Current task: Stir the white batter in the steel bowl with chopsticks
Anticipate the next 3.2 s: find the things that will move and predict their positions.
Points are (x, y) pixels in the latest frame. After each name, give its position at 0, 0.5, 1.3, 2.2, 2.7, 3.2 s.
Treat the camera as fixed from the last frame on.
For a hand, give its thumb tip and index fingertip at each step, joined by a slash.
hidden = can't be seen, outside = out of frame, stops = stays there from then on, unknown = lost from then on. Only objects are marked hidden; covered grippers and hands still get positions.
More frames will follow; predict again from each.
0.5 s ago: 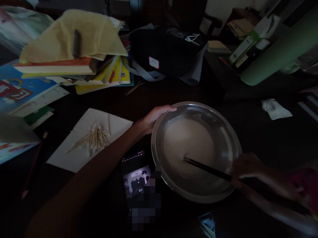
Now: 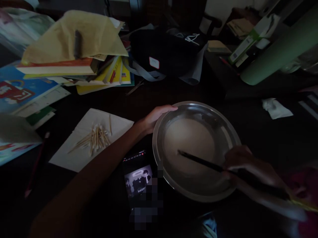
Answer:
black chopsticks with gold band: (231, 173) (232, 169) (242, 178) (254, 180) (250, 182) (238, 173)
right hand: (230, 172)/(230, 170) (227, 164)/(227, 163) (241, 177)/(240, 175) (248, 171)/(249, 172) (241, 175)/(243, 174) (233, 172)/(236, 171)

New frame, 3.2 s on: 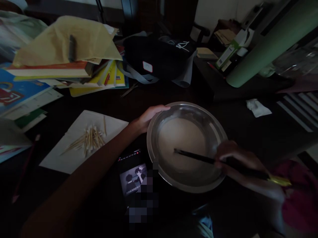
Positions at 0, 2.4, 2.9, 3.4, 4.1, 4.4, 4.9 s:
black chopsticks with gold band: (225, 165) (236, 158) (238, 175) (234, 177) (235, 156) (220, 160) (225, 149)
right hand: (220, 165)/(223, 163) (227, 158)/(229, 158) (231, 169)/(231, 167) (222, 175)/(221, 172) (227, 156)/(229, 157) (213, 159)/(213, 158) (219, 154)/(221, 153)

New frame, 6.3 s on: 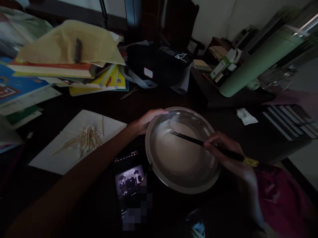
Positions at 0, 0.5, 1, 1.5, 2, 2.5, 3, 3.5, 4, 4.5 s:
black chopsticks with gold band: (215, 147) (215, 142) (219, 129) (226, 132) (226, 135) (229, 138) (230, 137) (227, 137) (230, 137) (234, 136)
right hand: (210, 151)/(212, 151) (211, 144)/(211, 144) (214, 131)/(213, 132) (217, 134)/(215, 134) (219, 137)/(216, 137) (222, 142)/(218, 142) (221, 139)/(219, 140) (219, 140)/(215, 139) (220, 140)/(217, 139) (222, 136)/(218, 137)

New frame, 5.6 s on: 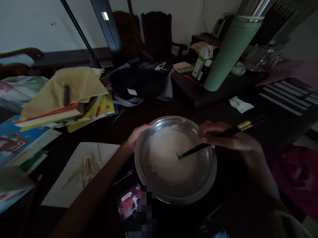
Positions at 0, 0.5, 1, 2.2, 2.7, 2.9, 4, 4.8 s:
black chopsticks with gold band: (215, 141) (218, 142) (217, 143) (197, 151) (199, 147) (217, 137) (220, 140) (198, 147)
right hand: (201, 142)/(204, 146) (202, 144)/(207, 148) (202, 148)/(205, 149) (192, 155)/(191, 152) (190, 151)/(188, 149) (204, 138)/(206, 141) (207, 141)/(211, 146) (190, 151)/(189, 148)

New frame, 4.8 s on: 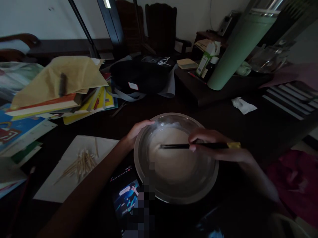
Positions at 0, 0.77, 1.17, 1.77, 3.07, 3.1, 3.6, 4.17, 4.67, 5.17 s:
black chopsticks with gold band: (201, 146) (225, 135) (204, 141) (208, 136) (205, 151) (201, 151) (209, 148) (222, 136) (216, 128) (201, 140)
right hand: (193, 150)/(191, 147) (212, 135)/(216, 141) (194, 143)/(193, 142) (199, 139)/(198, 139) (199, 155)/(199, 155) (195, 156)/(195, 154) (201, 153)/(201, 153) (209, 138)/(212, 142) (205, 128)/(205, 132) (193, 145)/(193, 143)

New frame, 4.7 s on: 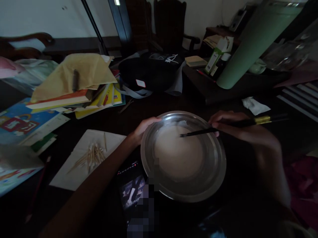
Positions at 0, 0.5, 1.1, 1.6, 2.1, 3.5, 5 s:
black chopsticks with gold band: (225, 127) (208, 139) (232, 144) (230, 128) (212, 139) (216, 132) (234, 133)
right hand: (212, 127)/(212, 131) (199, 144)/(199, 142) (216, 149)/(218, 151) (215, 127)/(215, 130) (203, 142)/(201, 140) (205, 135)/(203, 132) (225, 131)/(222, 133)

